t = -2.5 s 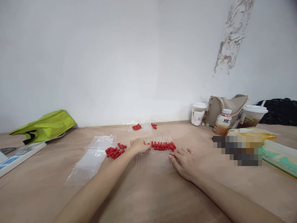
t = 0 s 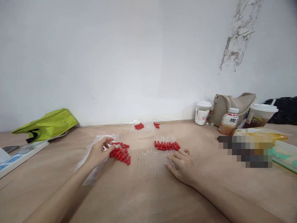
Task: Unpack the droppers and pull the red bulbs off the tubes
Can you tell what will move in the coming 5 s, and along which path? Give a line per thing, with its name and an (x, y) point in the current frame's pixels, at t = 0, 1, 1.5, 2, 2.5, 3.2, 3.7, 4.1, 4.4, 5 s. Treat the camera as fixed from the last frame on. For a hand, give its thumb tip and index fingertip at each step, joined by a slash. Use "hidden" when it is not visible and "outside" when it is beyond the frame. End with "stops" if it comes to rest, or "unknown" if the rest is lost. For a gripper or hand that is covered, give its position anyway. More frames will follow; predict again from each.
clear dropper with red bulb: (110, 145) (120, 152) hidden hidden hidden hidden hidden hidden hidden hidden
clear dropper with red bulb: (155, 143) (155, 143) (156, 144) (156, 144) (153, 169) (158, 169) (156, 170) (158, 167) (158, 173) (158, 178)
left hand: (115, 145)/(114, 141) (128, 149)/(130, 151) (161, 143)/(156, 145) (155, 144)/(153, 149) (146, 171)/(147, 172) (152, 172)/(152, 173) (157, 173)/(157, 173) (144, 162)/(145, 153) (152, 175)/(154, 173) (148, 178)/(152, 179)
right hand: (168, 163)/(168, 159) (166, 168)/(167, 161) (173, 163)/(171, 160) (175, 161)/(174, 160) (168, 168)/(167, 159) (167, 162)/(166, 165) (159, 176)/(157, 166) (167, 166)/(164, 166) (165, 173)/(160, 173) (171, 176)/(167, 179)

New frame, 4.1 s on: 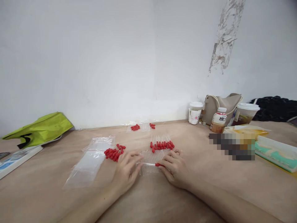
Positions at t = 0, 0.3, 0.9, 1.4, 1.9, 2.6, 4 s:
clear dropper with red bulb: (153, 165) (153, 171) (153, 176) (174, 148) (178, 152) stops
left hand: (140, 161)/(140, 153) (147, 174)/(149, 171) (144, 176)/(147, 177) (130, 164)/(135, 159) (130, 164)/(136, 163) (134, 164)/(137, 158) (133, 164)/(136, 157)
right hand: (161, 164)/(158, 165) (159, 170)/(155, 171) (165, 173)/(161, 176) (175, 150)/(172, 148) (176, 149)/(180, 153) (180, 145)/(180, 149) (180, 145)/(181, 149)

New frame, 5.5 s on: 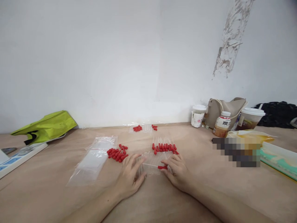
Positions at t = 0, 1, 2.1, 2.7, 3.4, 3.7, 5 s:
clear dropper with red bulb: (158, 167) (153, 177) (181, 152) stops
clear dropper with red bulb: hidden hidden hidden hidden (156, 149) (157, 147) (153, 176)
left hand: (143, 170)/(147, 159) (147, 176)/(147, 179) (136, 166)/(140, 159) (130, 163)/(136, 159) (129, 162)/(135, 160) (129, 163)/(134, 161) (146, 175)/(148, 176)
right hand: (163, 167)/(162, 164) (161, 175)/(160, 178) (180, 151)/(181, 153) (184, 147)/(185, 146) (153, 151)/(160, 154) (157, 146)/(160, 152) (160, 175)/(160, 178)

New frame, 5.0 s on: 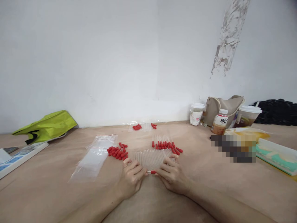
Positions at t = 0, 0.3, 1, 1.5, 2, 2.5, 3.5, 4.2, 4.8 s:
clear dropper with red bulb: (152, 172) (154, 171) (181, 144) (180, 149) hidden hidden hidden hidden hidden
clear dropper with red bulb: hidden hidden hidden hidden hidden (171, 144) (152, 166) (150, 170) (171, 147)
left hand: (146, 172)/(147, 173) (141, 170)/(143, 172) (130, 160)/(134, 160) (136, 163)/(139, 160) (138, 167)/(142, 158) (142, 175)/(149, 162) (146, 168)/(149, 166) (145, 169)/(147, 171) (131, 160)/(137, 155)
right hand: (158, 171)/(159, 174) (163, 170)/(161, 173) (180, 146)/(181, 146) (178, 150)/(177, 150) (179, 148)/(178, 148) (170, 143)/(174, 146) (158, 167)/(158, 167) (158, 168)/(155, 170) (173, 151)/(169, 148)

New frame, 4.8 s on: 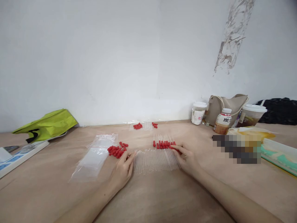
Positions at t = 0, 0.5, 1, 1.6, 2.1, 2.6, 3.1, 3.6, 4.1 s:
clear dropper with red bulb: (173, 147) (180, 146) hidden hidden hidden hidden hidden hidden hidden
clear dropper with red bulb: hidden hidden hidden hidden hidden (175, 144) (180, 137) (163, 159) (155, 169)
left hand: (132, 160)/(138, 154) (132, 160)/(136, 161) (137, 167)/(138, 161) (134, 165)/(138, 161) (135, 164)/(138, 163) (136, 165)/(138, 164) (136, 166)/(139, 163) (139, 164)/(141, 152) (146, 169)/(147, 169)
right hand: (175, 150)/(171, 147) (181, 146)/(183, 147) (176, 152)/(178, 152) (183, 141)/(182, 144) (181, 139)/(181, 142) (174, 141)/(177, 145) (178, 133)/(177, 135) (166, 158)/(166, 160) (159, 171)/(156, 168)

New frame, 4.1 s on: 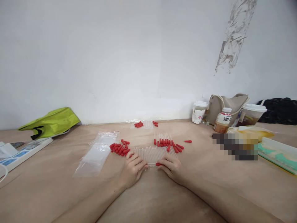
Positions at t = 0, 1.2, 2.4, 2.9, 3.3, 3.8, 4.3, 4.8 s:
clear dropper with red bulb: (155, 165) (191, 142) hidden hidden hidden hidden hidden hidden
clear dropper with red bulb: hidden hidden hidden hidden hidden (172, 142) (169, 138) (154, 161)
left hand: (147, 165)/(148, 165) (130, 156)/(135, 153) (133, 159)/(136, 157) (132, 158)/(133, 161) (130, 158)/(133, 157) (127, 157)/(132, 153) (134, 159)/(138, 157) (152, 160)/(153, 168)
right hand: (160, 167)/(156, 164) (187, 143)/(186, 141) (174, 147)/(168, 147) (180, 138)/(180, 138) (182, 140)/(185, 147) (173, 142)/(176, 147) (172, 141)/(171, 145) (156, 164)/(155, 167)

